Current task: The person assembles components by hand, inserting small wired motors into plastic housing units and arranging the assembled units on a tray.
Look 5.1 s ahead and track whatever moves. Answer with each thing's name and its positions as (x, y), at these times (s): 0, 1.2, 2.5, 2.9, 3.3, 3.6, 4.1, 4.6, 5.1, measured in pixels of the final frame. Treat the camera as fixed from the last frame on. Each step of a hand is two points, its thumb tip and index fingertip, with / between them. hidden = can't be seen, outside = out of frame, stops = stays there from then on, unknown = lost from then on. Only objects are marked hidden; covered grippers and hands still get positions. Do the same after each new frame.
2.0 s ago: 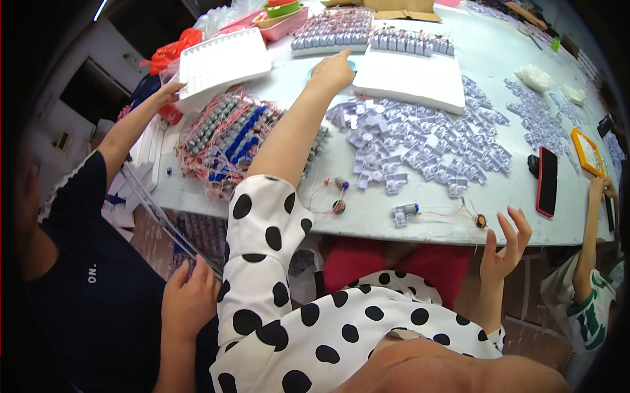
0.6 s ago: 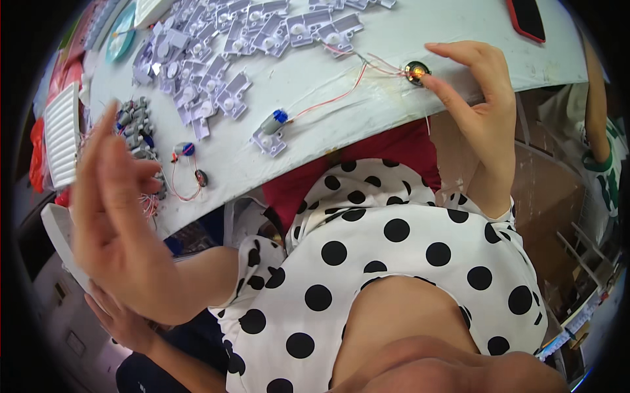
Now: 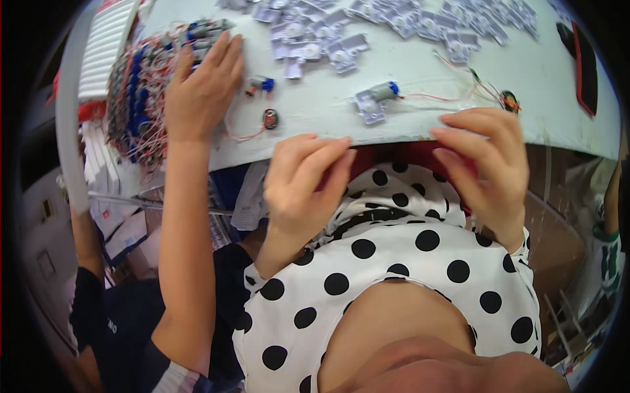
white foam tray: (69, 108) (69, 108) (69, 108) (69, 108) (127, 86) (123, 75) (89, 66) stops
wired motor in lavender housing half: (375, 100) (386, 109) (382, 110) (383, 111) (385, 110) (386, 108) (391, 109) (381, 107) (386, 108)
left hand: (343, 150)/(342, 140) (365, 128)/(365, 114) (250, 117)/(245, 106) (185, 124)/(167, 116) (158, 105)/(127, 95) (123, 103)/(100, 101) (90, 242)/(93, 225) (113, 190)/(124, 169) (104, 166)/(110, 151)
right hand: (446, 146)/(442, 124) (415, 117)/(410, 92) (414, 110)/(409, 86) (415, 107)/(409, 84) unknown

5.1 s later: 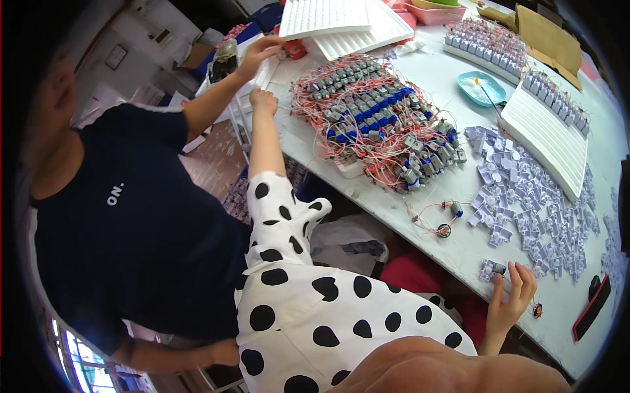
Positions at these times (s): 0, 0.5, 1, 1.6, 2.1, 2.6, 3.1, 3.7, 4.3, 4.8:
left hand: (255, 86)/(267, 84) (260, 92)/(266, 83) (293, 90)/(320, 93) (346, 121)/(382, 110) (461, 275)/(472, 268) (435, 225)/(440, 216) (435, 235)/(443, 229) (467, 269)/(488, 244) (466, 174)/(473, 168) (473, 221)/(475, 209)
right hand: (501, 278)/(511, 265) (499, 276)/(510, 263) (499, 275)/(510, 262) (499, 284)/(510, 272) (506, 287)/(517, 277) (491, 278)/(498, 267) (496, 277)/(504, 267) (491, 276)/(500, 265) (502, 278)/(516, 268) (499, 278)/(514, 266)

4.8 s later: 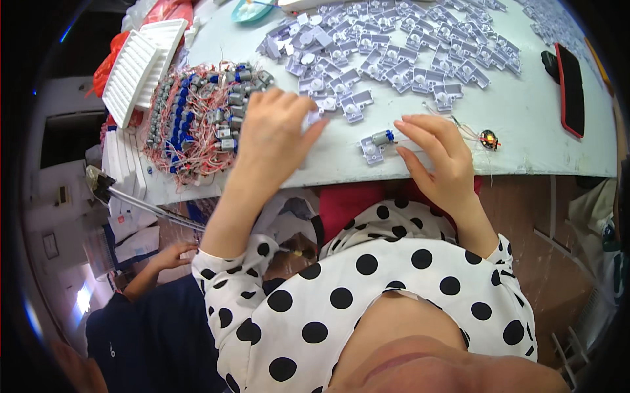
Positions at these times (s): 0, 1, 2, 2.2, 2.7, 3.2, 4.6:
lavender plastic housing cover: hidden (382, 119) (372, 142) (352, 135) (346, 137) (351, 141) (373, 143)
left hand: (319, 121)/(307, 110) (380, 146)/(377, 124) (361, 166)/(365, 136) (352, 162)/(348, 137) (336, 155)/(330, 135) (344, 163)/(337, 142) (369, 172)/(372, 145)
right hand: (401, 147)/(400, 124) (393, 137)/(387, 103) (387, 145)/(381, 120) (397, 137)/(392, 116) (403, 147)/(403, 138) (406, 153)/(404, 142) (400, 147)/(387, 138)

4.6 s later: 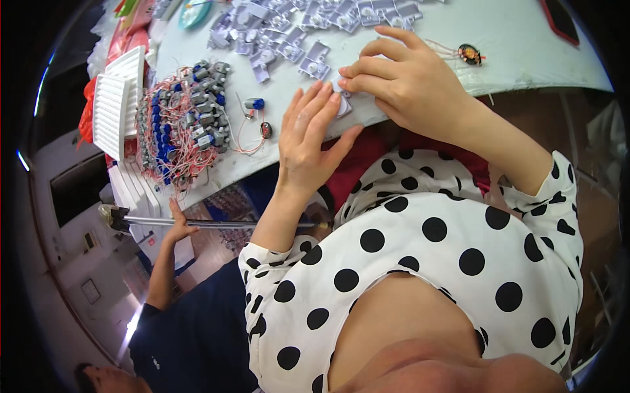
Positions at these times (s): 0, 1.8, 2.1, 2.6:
lavender plastic housing cover: (340, 92) (359, 84) stops
left hand: (350, 125)/(339, 95) (206, 165)/(199, 153) (197, 160)/(193, 155) (189, 177)/(183, 176)
right hand: (371, 89)/(353, 83) (400, 70)/(381, 59) (399, 69)/(380, 55) (396, 78)/(378, 60)

